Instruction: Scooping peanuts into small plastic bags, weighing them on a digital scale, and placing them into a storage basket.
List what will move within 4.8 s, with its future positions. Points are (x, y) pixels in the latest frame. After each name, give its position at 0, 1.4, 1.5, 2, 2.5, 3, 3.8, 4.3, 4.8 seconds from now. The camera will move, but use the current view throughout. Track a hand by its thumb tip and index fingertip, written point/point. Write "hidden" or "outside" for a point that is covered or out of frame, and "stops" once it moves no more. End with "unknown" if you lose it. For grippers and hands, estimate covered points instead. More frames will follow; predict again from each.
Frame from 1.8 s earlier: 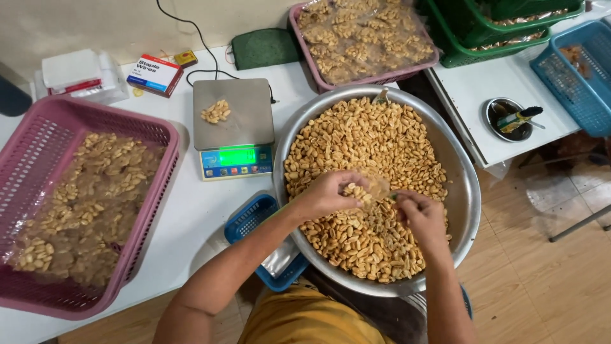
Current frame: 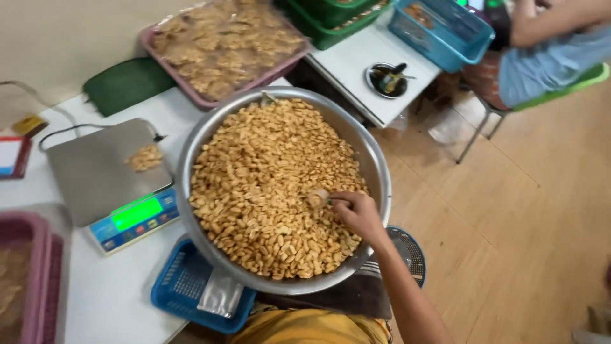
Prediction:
small clear scoop with green handle: (319, 199) (309, 199) (306, 195) (291, 182) (309, 172) (319, 194) (324, 197) (317, 187) (303, 202)
small clear bag of peanuts: (144, 159) (144, 159) (144, 159) (144, 159) (144, 159) (144, 159) outside hidden hidden
small clear bag of peanuts: hidden hidden (222, 228) (276, 209) (289, 201) (99, 167) (89, 181) stops
left hand: (98, 330)/(91, 318) (169, 248)/(168, 234) (218, 231)/(220, 225) (281, 210)/(278, 204) (288, 214)/(288, 191) (111, 160)/(107, 164) outside (218, 284)/(208, 279) (224, 247)/(229, 243)
right hand: (335, 206)/(325, 199) (325, 192)/(319, 192) (324, 190)/(319, 191) (311, 192)/(304, 183) (334, 178)/(325, 170) (338, 198)/(331, 192) (340, 194)/(338, 192) (324, 190)/(325, 190) (322, 198)/(318, 201)

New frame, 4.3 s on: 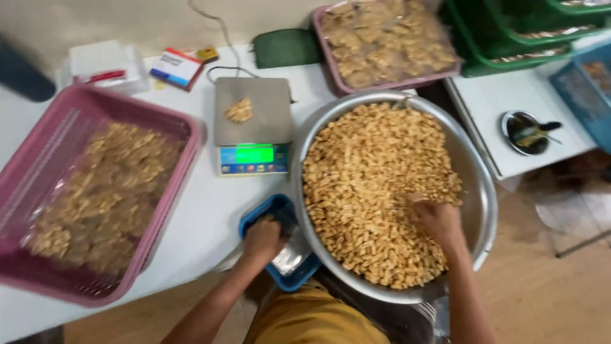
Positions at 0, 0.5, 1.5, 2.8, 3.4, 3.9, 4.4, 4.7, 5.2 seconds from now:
small clear scoop with green handle: (412, 201) (398, 207) (440, 189) (413, 218) (419, 208) (420, 205) (451, 172) (440, 172) (404, 203)
small clear bag of peanuts: (239, 111) (239, 111) (239, 111) (378, 233) hidden hidden hidden hidden hidden
small clear bag of peanuts: hidden (323, 211) (380, 205) (277, 115) stops
left hand: (286, 240)/(279, 232) (325, 210)/(329, 209) (384, 198)/(386, 198) (374, 222)/(386, 232) (213, 169)/(226, 162) (207, 174)/(214, 168) (286, 237)/(272, 232) (284, 232)/(279, 236) (349, 207)/(348, 205)
right hand: (419, 207)/(418, 208) (420, 213)/(413, 214) (463, 208)/(457, 197) (432, 232)/(425, 222) (427, 219)/(424, 209) (421, 215)/(420, 208) (452, 183)/(450, 179) (439, 182)/(434, 187) (419, 203)/(417, 212)

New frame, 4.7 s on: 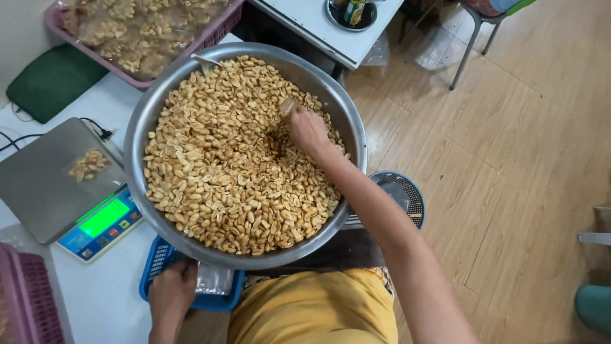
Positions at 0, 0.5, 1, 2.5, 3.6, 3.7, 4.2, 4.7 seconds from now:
small clear scoop with green handle: (289, 108) (259, 169) (242, 156) (258, 161) (227, 179) (229, 173) (282, 166) (307, 127)
small clear bag of peanuts: (89, 165) (89, 165) (89, 165) (89, 165) (252, 193) (247, 191) outside hidden
small clear bag of peanuts: hidden (219, 219) (246, 185) (27, 190) stops
left hand: (190, 265)/(192, 269) (210, 212)/(212, 208) (242, 190)/(238, 171) (69, 193)/(67, 177) (237, 231)/(226, 187) (224, 229)/(220, 196) outside (201, 264)/(193, 266)
right hand: (293, 118)/(294, 124) (271, 159)/(275, 169) (267, 168)/(258, 160) (273, 169)/(272, 162) (257, 186)/(243, 180) (256, 181)/(244, 176) (298, 176)/(295, 166) (307, 140)/(313, 138)

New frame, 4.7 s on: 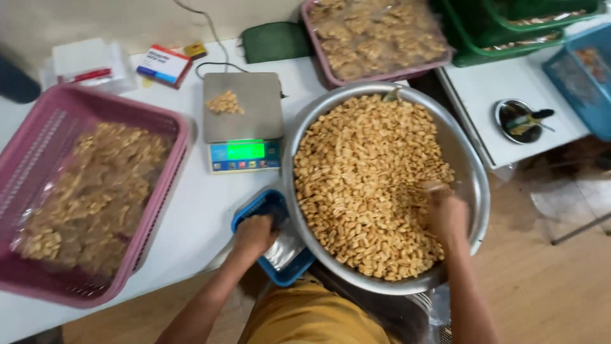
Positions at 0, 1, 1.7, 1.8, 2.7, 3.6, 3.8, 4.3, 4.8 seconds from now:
small clear scoop with green handle: (435, 188) (392, 179) (416, 186) (406, 186) (406, 197) (400, 201) (401, 203) (401, 208) (408, 209)
small clear bag of peanuts: (224, 103) (224, 103) (224, 103) (224, 103) (224, 103) (251, 141) (326, 202) (376, 253) (108, 237)
small clear bag of peanuts: hidden (364, 203) (370, 204) (373, 204) (361, 184) (258, 103) stops
left hand: (279, 233)/(271, 230) (371, 208)/(372, 195) (374, 206)/(373, 193) (373, 208)/(375, 199) (363, 165)/(364, 176) (244, 132)/(247, 130) (326, 196)/(332, 174) (377, 229)/(384, 233) (135, 219)/(128, 234)
right hand: (429, 199)/(433, 200) (408, 200)/(403, 191) (427, 203)/(425, 194) (419, 205)/(417, 194) (422, 212)/(418, 203) (416, 214)/(411, 206) (418, 218)/(413, 209) (419, 221)/(414, 212) (430, 224)/(427, 218)

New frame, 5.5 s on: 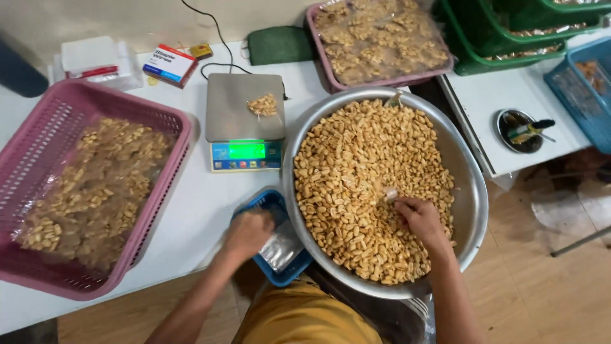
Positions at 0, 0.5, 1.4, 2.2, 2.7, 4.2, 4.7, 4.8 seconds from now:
small clear scoop with green handle: (390, 196) (391, 195) (413, 200) (396, 210) (402, 213) (397, 213) stops
small clear bag of peanuts: (263, 106) (263, 106) (263, 106) (306, 166) (376, 221) (375, 229) stops
small clear bag of peanuts: hidden (350, 205) (296, 121) (226, 99) stops
left hand: (274, 229)/(271, 233) (353, 213)/(348, 212) (299, 116)/(301, 114) (297, 153)/(313, 150) (370, 218)/(372, 216) (371, 228)/(372, 220) (373, 231)/(377, 217) (372, 230)/(372, 214)
right hand: (398, 207)/(394, 204) (417, 205)/(409, 202) (423, 218)/(422, 206) (408, 224)/(405, 214) (414, 228)/(411, 220) (410, 228)/(406, 219) stops

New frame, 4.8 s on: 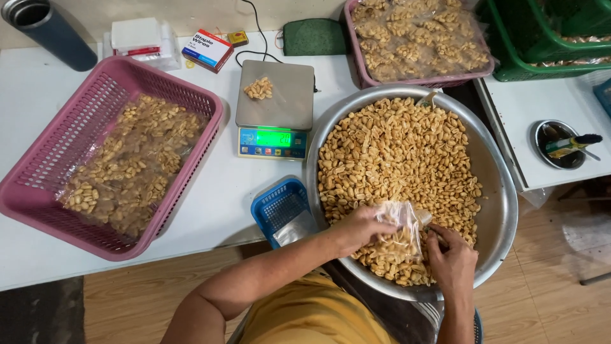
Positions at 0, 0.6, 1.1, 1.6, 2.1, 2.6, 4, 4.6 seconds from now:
small clear scoop with green handle: (421, 218) (420, 217) (420, 219) (422, 218) (419, 216) (417, 217) (414, 192) (424, 180)
small clear bag of peanuts: (398, 234) (404, 249) (412, 256) (413, 256) (414, 259) (409, 261) hidden hidden
small clear bag of peanuts: hidden hidden hidden hidden hidden hidden (291, 179) (395, 196)
left hand: (396, 231)/(396, 215) (404, 230)/(407, 230) (400, 233)/(406, 234) (404, 230)/(417, 236) (404, 227)/(418, 240) (405, 235)/(413, 241) (293, 195)/(300, 192) (397, 205)/(393, 195)
right hand: (433, 235)/(431, 225) (432, 236)/(430, 226) (424, 236)/(430, 225) (425, 237)/(431, 228) (426, 237)/(433, 229) (422, 242)/(428, 227) (426, 203)/(419, 200) (443, 203)/(437, 193)

